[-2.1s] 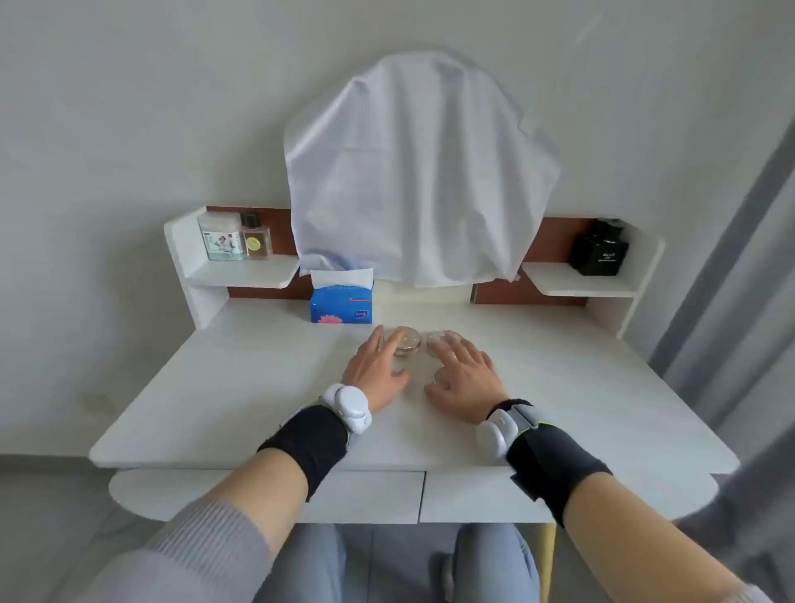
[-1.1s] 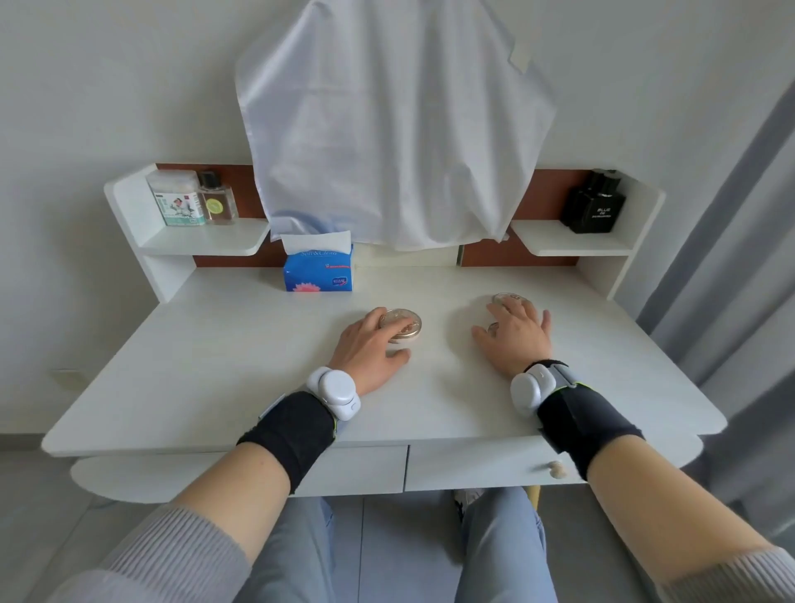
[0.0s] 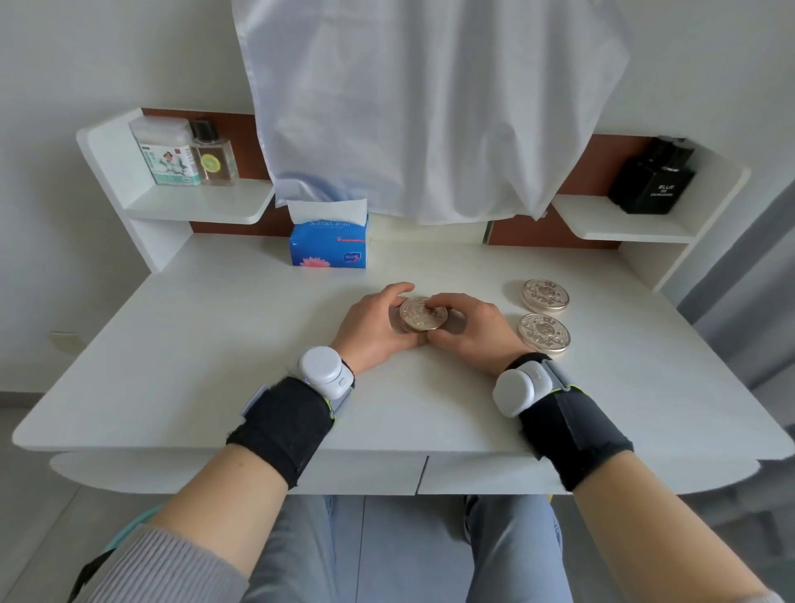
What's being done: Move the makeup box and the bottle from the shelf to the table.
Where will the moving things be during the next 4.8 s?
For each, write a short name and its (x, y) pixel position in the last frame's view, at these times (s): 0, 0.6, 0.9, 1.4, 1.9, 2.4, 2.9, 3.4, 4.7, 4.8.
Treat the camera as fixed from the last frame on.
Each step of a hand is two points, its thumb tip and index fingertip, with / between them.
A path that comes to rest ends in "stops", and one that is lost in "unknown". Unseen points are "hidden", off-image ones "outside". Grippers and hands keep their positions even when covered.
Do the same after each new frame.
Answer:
clear bottle with yellow label: (216, 162) (216, 162) (216, 162) (216, 162) (216, 162) (216, 162) (216, 162) (212, 157) (355, 305) (353, 306)
black bottle cap: (204, 129) (204, 129) (204, 129) (204, 129) (204, 129) (204, 129) (204, 129) (208, 128) (355, 273) (351, 270)
left hand: (431, 339)/(412, 287) (430, 340)/(408, 282) (434, 337)/(401, 271) (434, 338)/(401, 269) (438, 340)/(406, 271) (290, 269)/(283, 237) (206, 228)/(189, 192) (203, 229)/(199, 202) (354, 307)/(339, 301) (354, 310)/(341, 290)
right hand: (432, 332)/(427, 303) (435, 287)/(429, 296) (443, 268)/(432, 286) (464, 272)/(448, 277) (468, 276)/(458, 278) (297, 225)/(293, 229) (221, 186)/(221, 164) (204, 160)/(226, 140) (353, 295)/(354, 255) (335, 287)/(342, 240)

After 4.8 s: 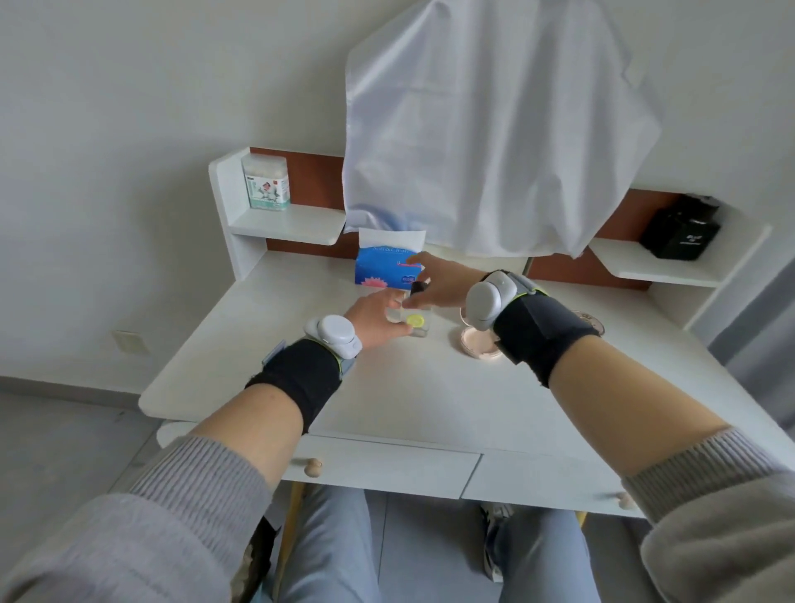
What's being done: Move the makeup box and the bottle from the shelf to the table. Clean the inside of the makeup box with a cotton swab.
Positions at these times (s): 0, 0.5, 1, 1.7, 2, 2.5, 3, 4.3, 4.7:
black bottle cap: (417, 288) hidden hidden hidden hidden hidden (420, 294) (423, 294) (434, 254)
plastic cotton swab box: (267, 183) (267, 183) (268, 180) (341, 279) (367, 304) stops
left hand: (416, 323)/(403, 305) (315, 309)/(311, 285) (313, 296)/(312, 284) (347, 306)/(323, 280) (376, 320)/(364, 296) (379, 312)/(364, 306) (378, 314)/(369, 299) (423, 321)/(409, 293) (416, 321)/(406, 296)
right hand: (404, 302)/(409, 262) (304, 213)/(316, 181) (271, 187)/(281, 162) (348, 283)/(343, 255) (374, 308)/(371, 288) (366, 297)/(366, 279) (369, 256)/(369, 271) (421, 307)/(418, 296) (430, 265)/(427, 255)

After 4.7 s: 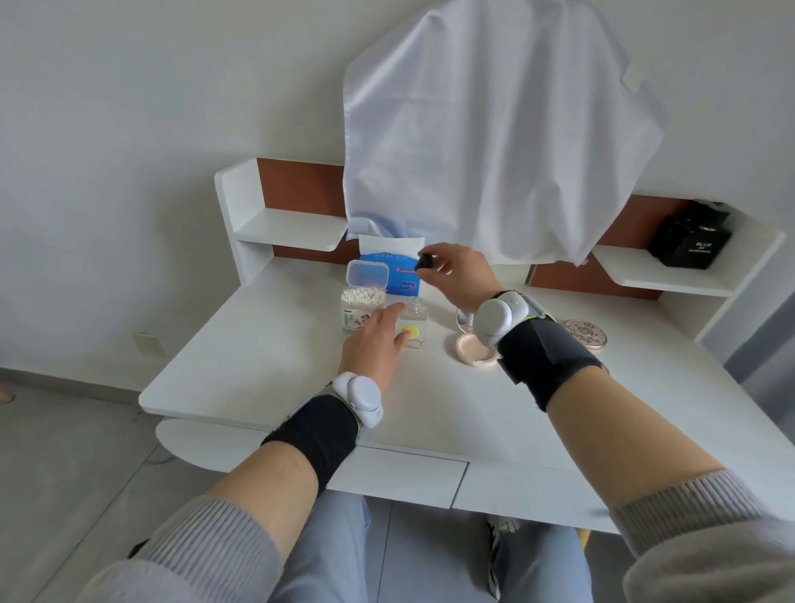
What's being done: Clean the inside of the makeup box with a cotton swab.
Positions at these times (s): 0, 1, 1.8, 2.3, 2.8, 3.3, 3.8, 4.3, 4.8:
black bottle cap: (425, 261) hidden hidden hidden (425, 307) stops
white cotton swab: hidden hidden hidden hidden (422, 253) (417, 296) (418, 307) (419, 300) (473, 298)
left hand: (407, 328)/(398, 302) (408, 327)/(398, 300) (405, 326)/(398, 301) (401, 329)/(398, 301) (406, 327)/(399, 302) (403, 329)/(399, 300) (403, 332)/(399, 299) (404, 332)/(400, 300) (459, 309)/(457, 299)
right hand: (421, 272)/(419, 262) (399, 276)/(391, 280) (382, 278)/(377, 286) (387, 268)/(375, 274) (429, 235)/(429, 236) (423, 277)/(419, 279) (423, 285)/(422, 288) (425, 278)/(422, 279) (493, 286)/(491, 287)

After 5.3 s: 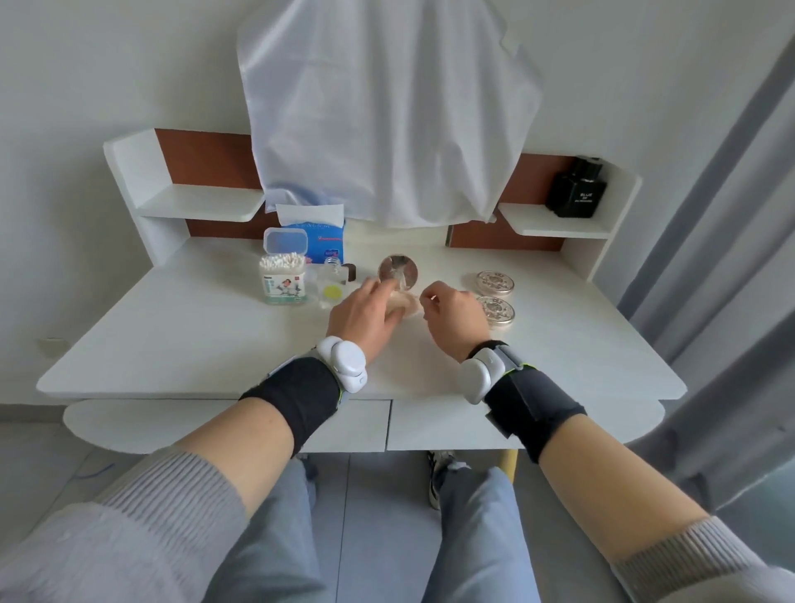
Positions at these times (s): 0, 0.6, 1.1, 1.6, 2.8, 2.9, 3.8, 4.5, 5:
white cotton swab: (420, 297) (430, 279) (434, 295) (431, 300) (423, 296) (421, 297) (437, 309) (434, 308) (449, 303)
left hand: (400, 306)/(396, 284) (414, 317)/(384, 279) (384, 286)/(372, 262) (381, 264)/(380, 257) (383, 264)/(388, 268) (383, 264)/(389, 269) (378, 263)/(381, 270) stops
right hand: (426, 298)/(422, 301) (438, 288)/(435, 289) (448, 297)/(441, 296) (447, 298)/(438, 298) (437, 295)/(429, 295) (437, 294)/(429, 294) (453, 312)/(447, 312) (451, 310)/(444, 310) (460, 304)/(454, 303)

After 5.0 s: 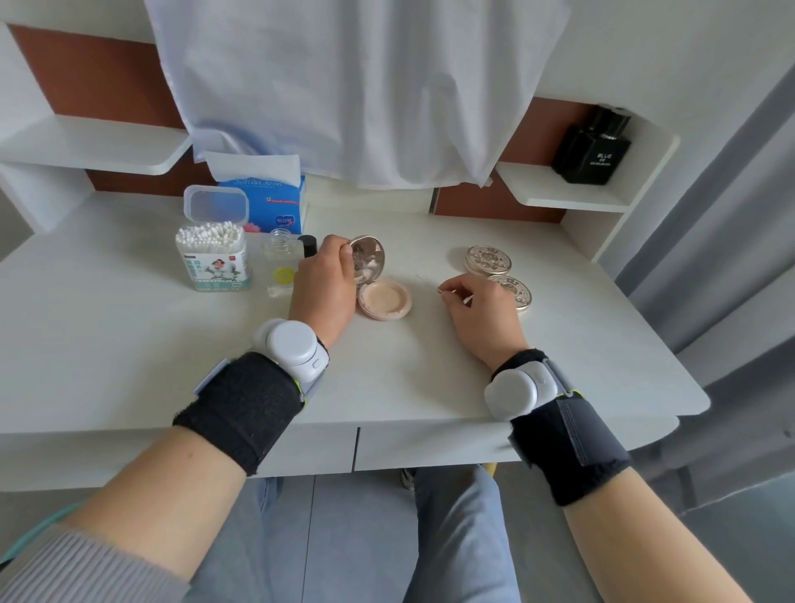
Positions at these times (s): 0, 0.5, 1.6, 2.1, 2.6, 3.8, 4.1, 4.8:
white cotton swab: (435, 290) (439, 291) (425, 277) (426, 280) (438, 275) (422, 302) (430, 300) (416, 295)
left hand: (344, 240)/(348, 249) (357, 265)/(345, 280) (382, 297)/(361, 246) (384, 299)/(362, 248) stops
right hand: (448, 291)/(441, 289) (457, 300)/(449, 301) (438, 273)/(435, 274) (446, 281)/(443, 286) (458, 281)/(447, 271) (446, 304)/(433, 303) (449, 301)/(434, 301) (429, 305)/(421, 304)

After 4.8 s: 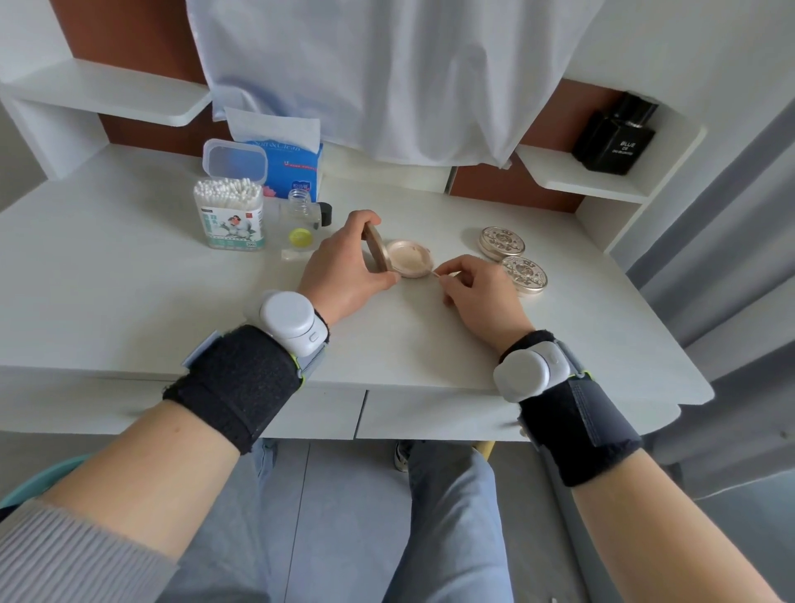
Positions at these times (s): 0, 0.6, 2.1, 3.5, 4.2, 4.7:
white cotton swab: (430, 269) (414, 273) (429, 233) (457, 251) (439, 260) (450, 252)
left hand: (398, 275)/(377, 221) (396, 276)/(378, 219) (374, 232)/(390, 206) (373, 229)/(386, 208) (371, 231)/(381, 209) (387, 243)/(361, 234)
right hand: (442, 280)/(434, 278) (432, 280)/(423, 278) (440, 223)/(422, 235) (460, 241)/(446, 256) (450, 246)/(434, 260) (466, 241)/(446, 249)

